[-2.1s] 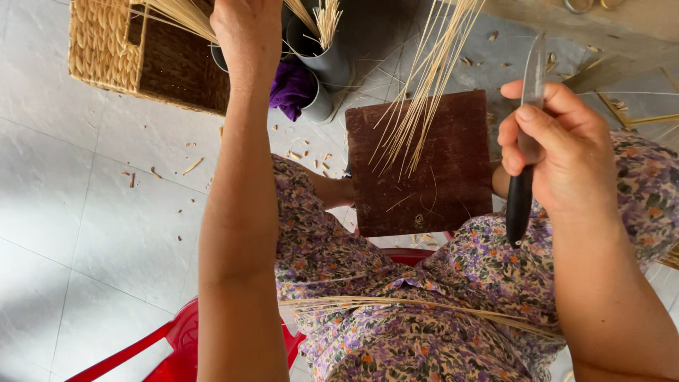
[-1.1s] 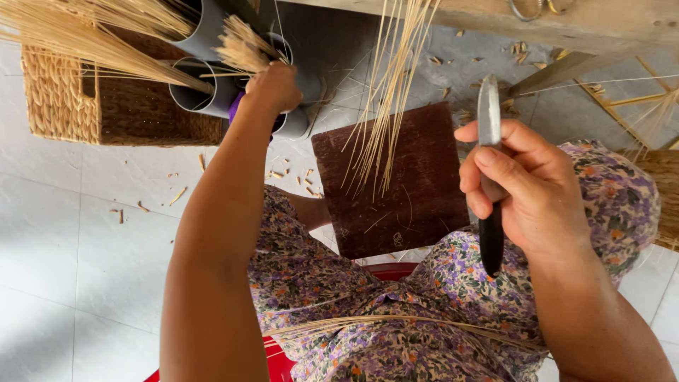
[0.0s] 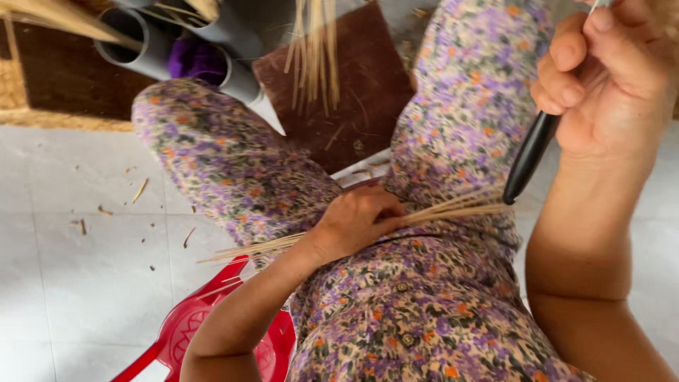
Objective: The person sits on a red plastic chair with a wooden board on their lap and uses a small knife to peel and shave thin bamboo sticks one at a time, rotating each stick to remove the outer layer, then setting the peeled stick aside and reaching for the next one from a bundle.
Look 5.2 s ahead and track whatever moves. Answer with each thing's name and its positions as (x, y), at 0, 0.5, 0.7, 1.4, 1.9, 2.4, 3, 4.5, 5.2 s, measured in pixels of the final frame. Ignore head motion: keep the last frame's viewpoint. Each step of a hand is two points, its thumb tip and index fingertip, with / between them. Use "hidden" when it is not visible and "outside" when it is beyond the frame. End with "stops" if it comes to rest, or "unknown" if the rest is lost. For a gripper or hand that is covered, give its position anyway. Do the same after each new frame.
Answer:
small knife with black handle: (562, 90) (580, 124) (505, 163) (452, 181) (484, 161) (529, 134) (436, 186) (480, 161) (435, 186)
thin bamboo stick: hidden (382, 173) (398, 142) (418, 130) (458, 124) (436, 144) (448, 130) (429, 146) (396, 153)
left hand: (401, 220)/(397, 214) (376, 177)/(381, 168) (374, 166)/(377, 157) (396, 157)/(395, 154) (372, 182)/(373, 182) (331, 207)/(332, 209) (382, 189)/(381, 183) (349, 204)/(351, 202) (347, 195)/(348, 196)
right hand: (605, 18)/(597, 31) (603, 85)/(587, 69) (496, 142)/(474, 121) (438, 162)/(428, 121) (477, 138)/(464, 108) (532, 110)/(524, 89) (423, 172)/(406, 145) (474, 134)/(458, 114) (421, 174)/(398, 141)

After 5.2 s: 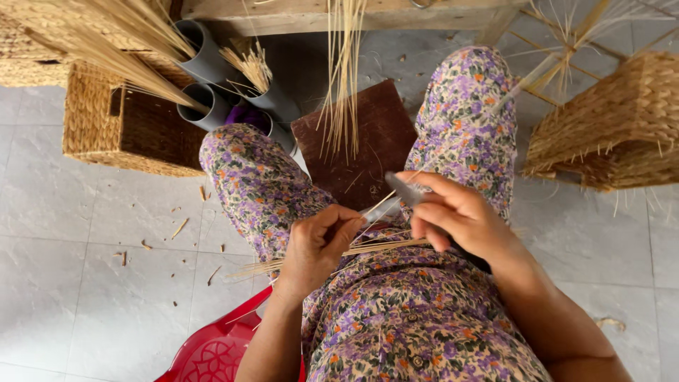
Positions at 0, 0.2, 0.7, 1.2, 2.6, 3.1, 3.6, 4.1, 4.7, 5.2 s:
small knife with black handle: (437, 221) (444, 209) (520, 179) (421, 224) (473, 185) (489, 181) (475, 198) (449, 197) (524, 164) (438, 203)
thin bamboo stick: (401, 189) (410, 183) (241, 129) (293, 162) (389, 194) (378, 205) (346, 202) (392, 192) (348, 210) (393, 187)
left hand: (356, 224)/(357, 225) (353, 228)/(355, 232) (259, 185)/(269, 176) (310, 165)/(308, 161) (339, 227)/(336, 226) (333, 232)/(332, 232) (329, 218)/(329, 216) (351, 220)/(350, 221) (329, 222)/(330, 221) (358, 215)/(357, 212)
right hand: (424, 209)/(404, 179) (428, 189)/(419, 187) (526, 145)/(513, 131) (412, 213)/(391, 176) (467, 161)/(452, 143) (487, 155)/(473, 137) (468, 171)/(461, 135) (437, 177)/(424, 163) (531, 128)/(526, 110) (425, 183)/(412, 175)

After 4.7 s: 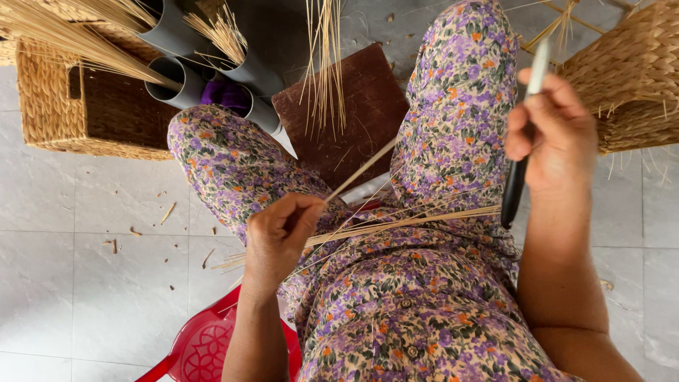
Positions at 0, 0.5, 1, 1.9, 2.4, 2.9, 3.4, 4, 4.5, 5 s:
small knife with black handle: (524, 133) (433, 179) (525, 136) (502, 142) (407, 196) (457, 162) (471, 158) (436, 193) (429, 197) (432, 199)
thin bamboo stick: (337, 192) (384, 166) (360, 175) (368, 182) (391, 153) (377, 173) (274, 130) (301, 154) (302, 150) (307, 148)
left hand: (318, 206)/(319, 205) (348, 198)/(347, 194) (335, 199)/(335, 194) (330, 208)/(336, 208) (356, 193)/(357, 190) (342, 205)/(340, 206) (276, 165)/(281, 157) (276, 138)/(277, 136) (295, 144)/(291, 141) (292, 139)/(293, 136)
right hand: (533, 93)/(528, 72) (418, 159)/(405, 150) (533, 99)/(525, 77) (507, 109)/(496, 89) (393, 188)/(372, 161) (449, 134)/(433, 116) (478, 122)/(462, 110) (419, 182)/(400, 160) (408, 201)/(393, 184) (404, 207)/(395, 198)

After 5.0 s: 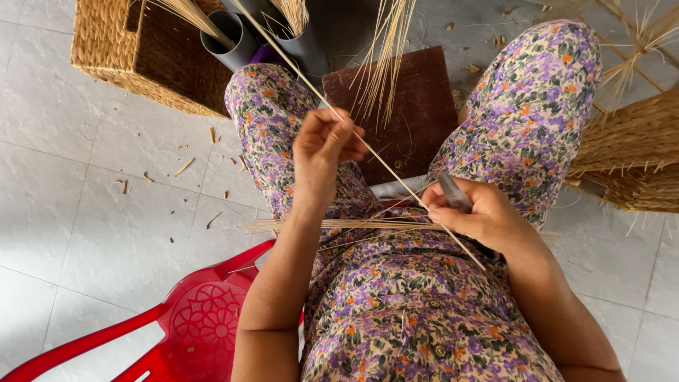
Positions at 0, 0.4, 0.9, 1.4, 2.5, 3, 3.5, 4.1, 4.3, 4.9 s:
small knife with black handle: (467, 212) (475, 217) (513, 177) (547, 127) outside (433, 10) outside outside outside (404, 7)
thin bamboo stick: (355, 134) (355, 145) (361, 136) (326, 96) outside outside outside outside outside outside
left hand: (344, 121)/(346, 118) (323, 107)/(314, 94) (323, 96)/(317, 85) (278, 43)/(275, 34) (402, 23)/(405, 7) outside outside outside outside outside
right hand: (436, 214)/(428, 203) (442, 218)/(431, 207) (483, 174)/(470, 166) (528, 102)/(514, 116) outside (401, 0)/(396, 10) outside outside outside outside

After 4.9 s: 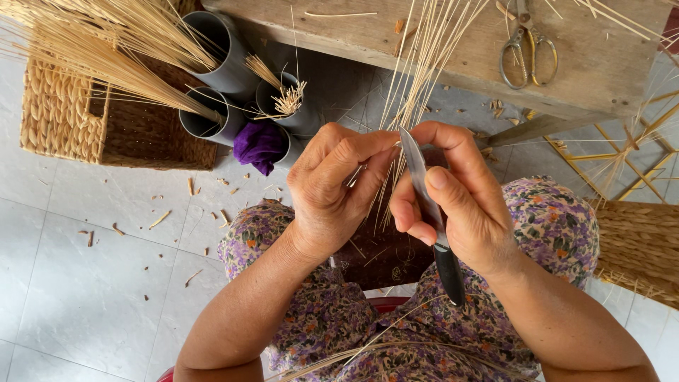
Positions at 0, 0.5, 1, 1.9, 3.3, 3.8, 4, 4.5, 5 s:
small knife with black handle: (432, 218) (431, 218) (430, 216) (423, 217) (423, 214) (407, 237) (409, 239) (420, 225) (422, 220)
thin bamboo stick: (382, 154) (383, 155) (381, 155) (387, 151) (387, 149) (353, 133) (339, 132) (368, 118) (371, 107)
left hand: (393, 150)/(388, 135) (391, 151)/(389, 136) (391, 151)/(387, 140) (386, 153)/(389, 133) (385, 153)/(365, 114) (355, 62)/(343, 85) (317, 2)/(316, 40) (373, 92)/(370, 102) (369, 99)/(371, 84)
right hand: (441, 168)/(408, 136) (438, 170)/(407, 138) (436, 170)/(406, 140) (425, 169)/(400, 138) (415, 154)/(391, 138) (369, 176)/(353, 171) (368, 180)/(352, 174) (389, 158)/(373, 153) (393, 158)/(377, 153)

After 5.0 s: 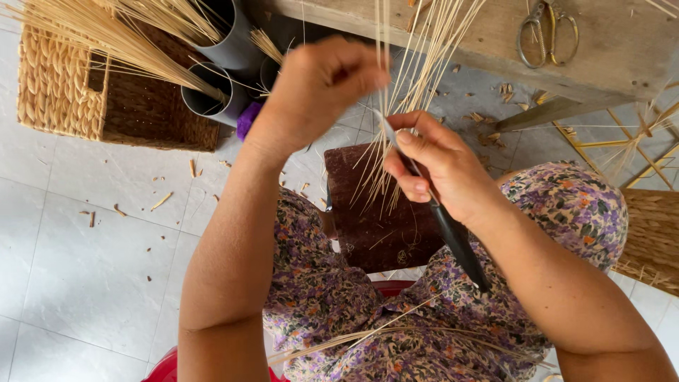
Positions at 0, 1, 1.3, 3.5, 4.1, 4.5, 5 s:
small knife with black handle: (432, 199) (423, 222) (492, 172) (549, 342) (509, 359) (516, 318) (566, 283)
thin bamboo stick: (383, 80) (345, 50) (352, 92) hidden (540, 334) (483, 314) (466, 336)
left hand: (382, 69)/(385, 53) outside/(277, 4) (344, 47)/(347, 55) unknown
right hand: (404, 134)/(387, 130) (387, 162)/(378, 158) (508, 99)/(492, 92) (580, 310)/(564, 304) (510, 333)/(513, 285) (523, 291)/(514, 265) (593, 235)/(596, 214)

